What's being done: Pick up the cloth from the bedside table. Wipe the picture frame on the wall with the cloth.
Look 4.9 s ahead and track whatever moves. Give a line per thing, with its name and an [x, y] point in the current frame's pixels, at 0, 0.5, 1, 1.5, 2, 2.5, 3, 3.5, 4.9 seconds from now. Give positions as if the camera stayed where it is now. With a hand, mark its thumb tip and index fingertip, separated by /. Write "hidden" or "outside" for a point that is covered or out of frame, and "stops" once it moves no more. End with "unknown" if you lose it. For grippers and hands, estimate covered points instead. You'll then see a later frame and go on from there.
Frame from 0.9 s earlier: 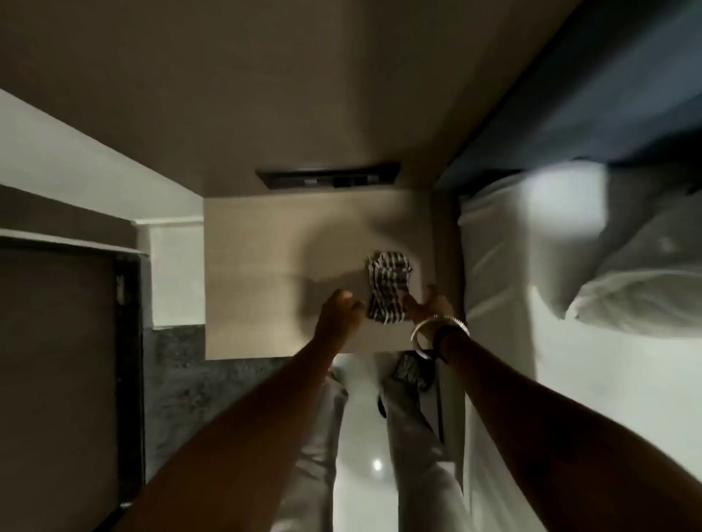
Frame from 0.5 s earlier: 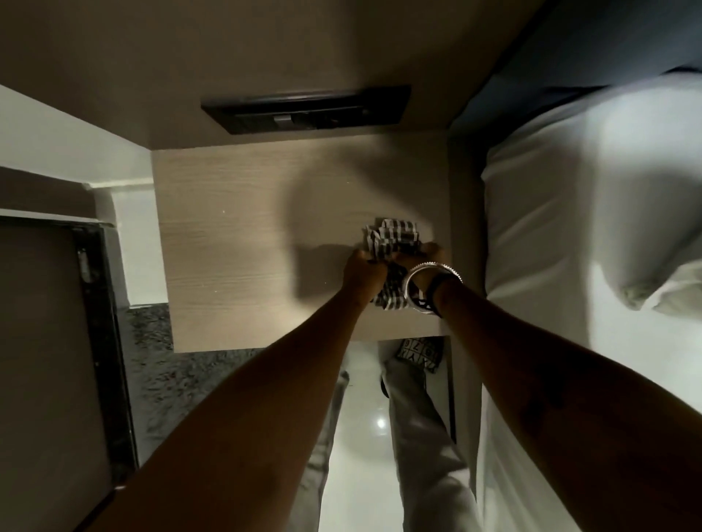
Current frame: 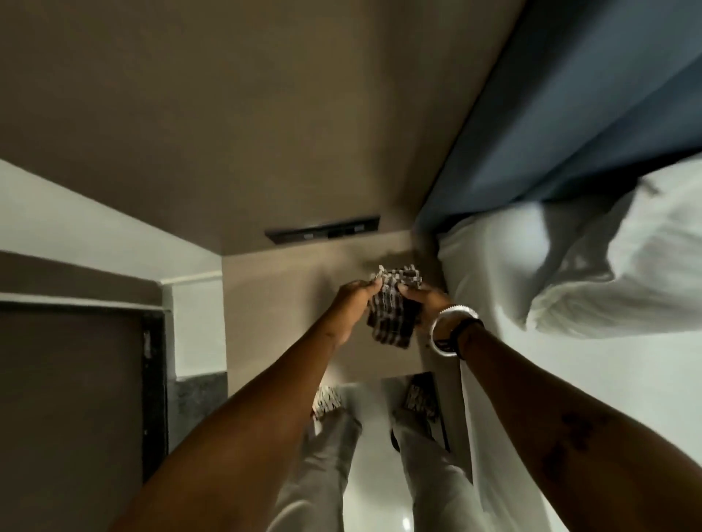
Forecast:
black and white checkered cloth: [394, 306] outside hidden hidden hidden hidden hidden hidden hidden
left hand: [382, 280]/[386, 289] outside unknown
right hand: [397, 289]/[392, 289] outside unknown

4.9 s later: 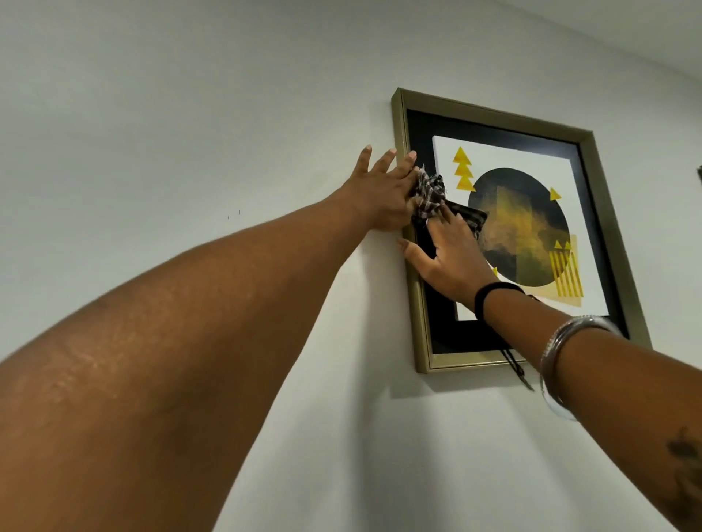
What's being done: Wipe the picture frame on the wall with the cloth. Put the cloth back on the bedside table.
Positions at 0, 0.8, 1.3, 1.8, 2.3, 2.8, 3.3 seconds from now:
black and white checkered cloth: [441, 202] [461, 337] [576, 334] [465, 339] [445, 211] [437, 238] outside
left hand: [419, 196]/[419, 163] [428, 245]/[415, 164] [426, 244]/[417, 163] [426, 227]/[417, 164] [420, 189]/[416, 166] [426, 219]/[405, 197] outside
right hand: [402, 240]/[416, 201] [458, 380]/[453, 340] [551, 342]/[544, 353] [414, 364]/[432, 331] [409, 244]/[424, 199] [421, 267]/[420, 260] outside

